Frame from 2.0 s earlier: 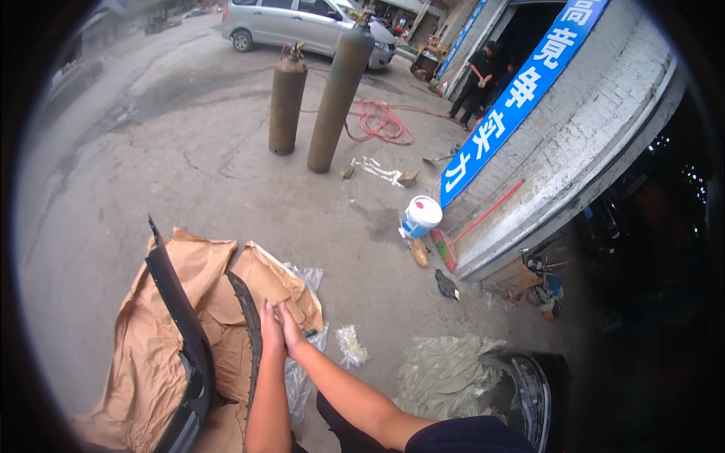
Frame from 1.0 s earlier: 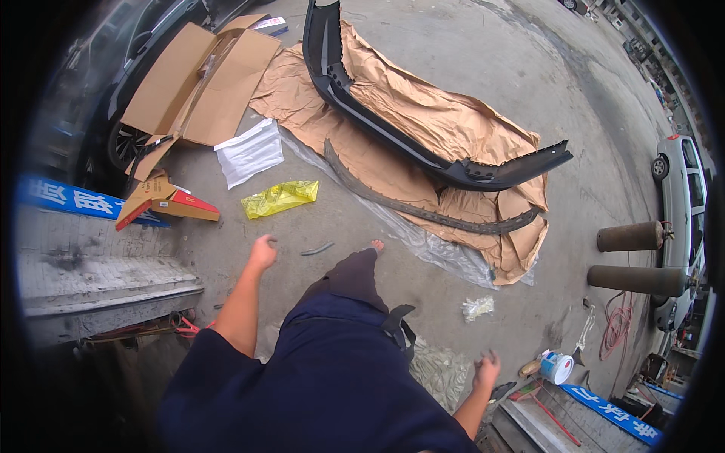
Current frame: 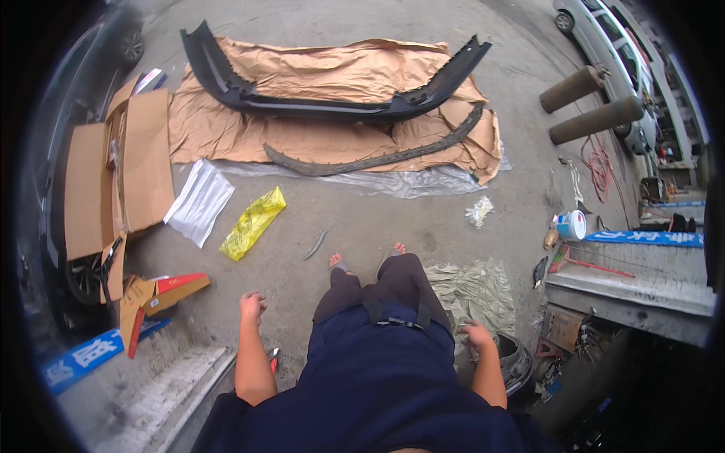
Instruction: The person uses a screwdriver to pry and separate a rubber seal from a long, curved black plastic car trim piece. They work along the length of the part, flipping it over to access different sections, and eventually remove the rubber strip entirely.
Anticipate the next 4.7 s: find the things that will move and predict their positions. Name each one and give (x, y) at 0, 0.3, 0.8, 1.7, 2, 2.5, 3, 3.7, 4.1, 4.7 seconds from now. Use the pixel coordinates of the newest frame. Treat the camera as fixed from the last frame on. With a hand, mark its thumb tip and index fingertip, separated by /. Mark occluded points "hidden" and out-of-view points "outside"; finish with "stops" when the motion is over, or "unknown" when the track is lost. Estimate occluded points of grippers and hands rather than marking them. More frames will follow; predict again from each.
long curved dark gray trim strip: (383, 160) (383, 160) (383, 160) (383, 160) (383, 160) (383, 160) (383, 160) (397, 179) (402, 170) (403, 164)
left hand: (261, 297)/(260, 293) (269, 286)/(267, 280) (275, 320)/(276, 320) (268, 331)/(267, 331) (256, 294)/(259, 294) (290, 210)/(289, 207) (293, 214)/(289, 218) (373, 170)/(373, 160) (376, 157)/(372, 154) (364, 152)/(360, 146)
right hand: (461, 330)/(463, 321) (463, 324)/(467, 311) (477, 341)/(478, 336) (464, 344)/(466, 333) (444, 347)/(448, 339) (400, 363)/(398, 361) (463, 285)/(460, 283) unknown

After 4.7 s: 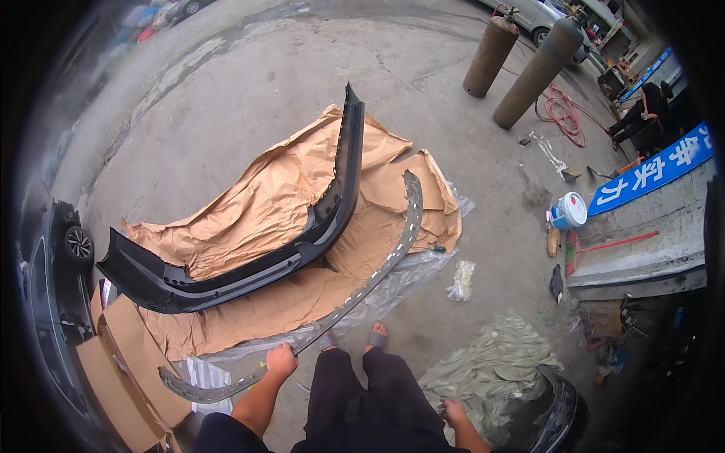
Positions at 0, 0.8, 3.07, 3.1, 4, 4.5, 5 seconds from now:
long curved dark gray trim strip: (351, 302) (355, 285) (348, 282) stops
left hand: (293, 356)/(286, 351) (309, 317)/(309, 313) (246, 353)/(246, 353) (246, 357)/(245, 357) (313, 379)/(311, 380) (407, 215)/(409, 205) (388, 212)/(381, 218)
right hand: (443, 404)/(439, 400) (459, 436)/(457, 437) outside outside (494, 355)/(495, 346) (485, 374)/(483, 381) (512, 291)/(512, 292)

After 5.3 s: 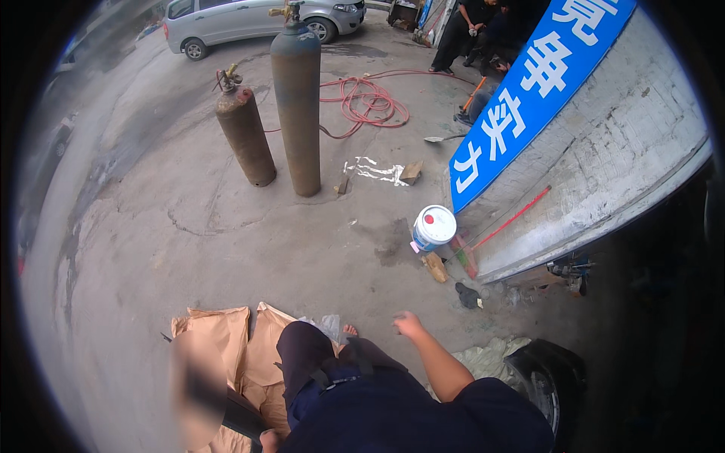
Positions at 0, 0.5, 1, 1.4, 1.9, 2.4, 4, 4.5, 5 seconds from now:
left hand: (263, 405)/(266, 413) (243, 334)/(243, 337) (263, 207)/(266, 204) (240, 254)/(239, 255) (245, 243)/(243, 245) (269, 179)/(268, 182) (271, 187)/(271, 187) (257, 183)/(258, 185) (234, 206)/(233, 209)
right hand: (393, 325)/(393, 317) (397, 383)/(400, 386) (342, 348)/(338, 350) (349, 350)/(350, 351) (375, 313)/(375, 310) (326, 314)/(328, 315) (323, 321)/(327, 319) (349, 259)/(353, 257) (327, 298)/(330, 300)

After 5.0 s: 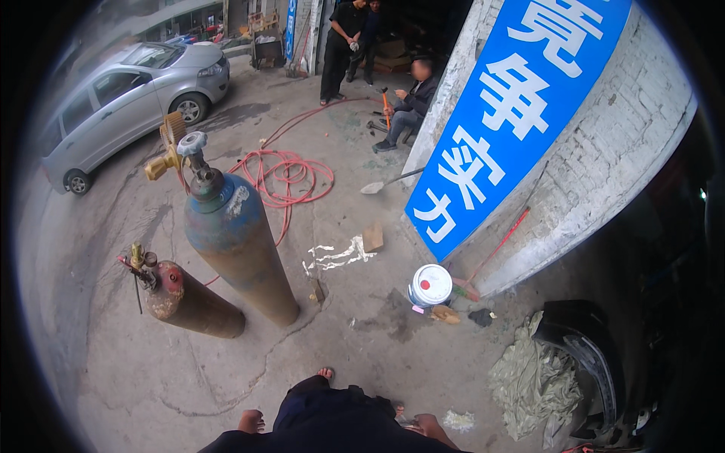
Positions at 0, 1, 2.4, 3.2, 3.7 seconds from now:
left hand: (261, 407)/(262, 408) (263, 407)/(262, 409) (248, 391)/(248, 393) (333, 346)/(331, 344) (271, 362)/(271, 366)
right hand: (411, 422)/(411, 419) (419, 418)/(417, 418) (421, 409)/(418, 410) (411, 447)/(409, 444) (418, 437)/(413, 437)

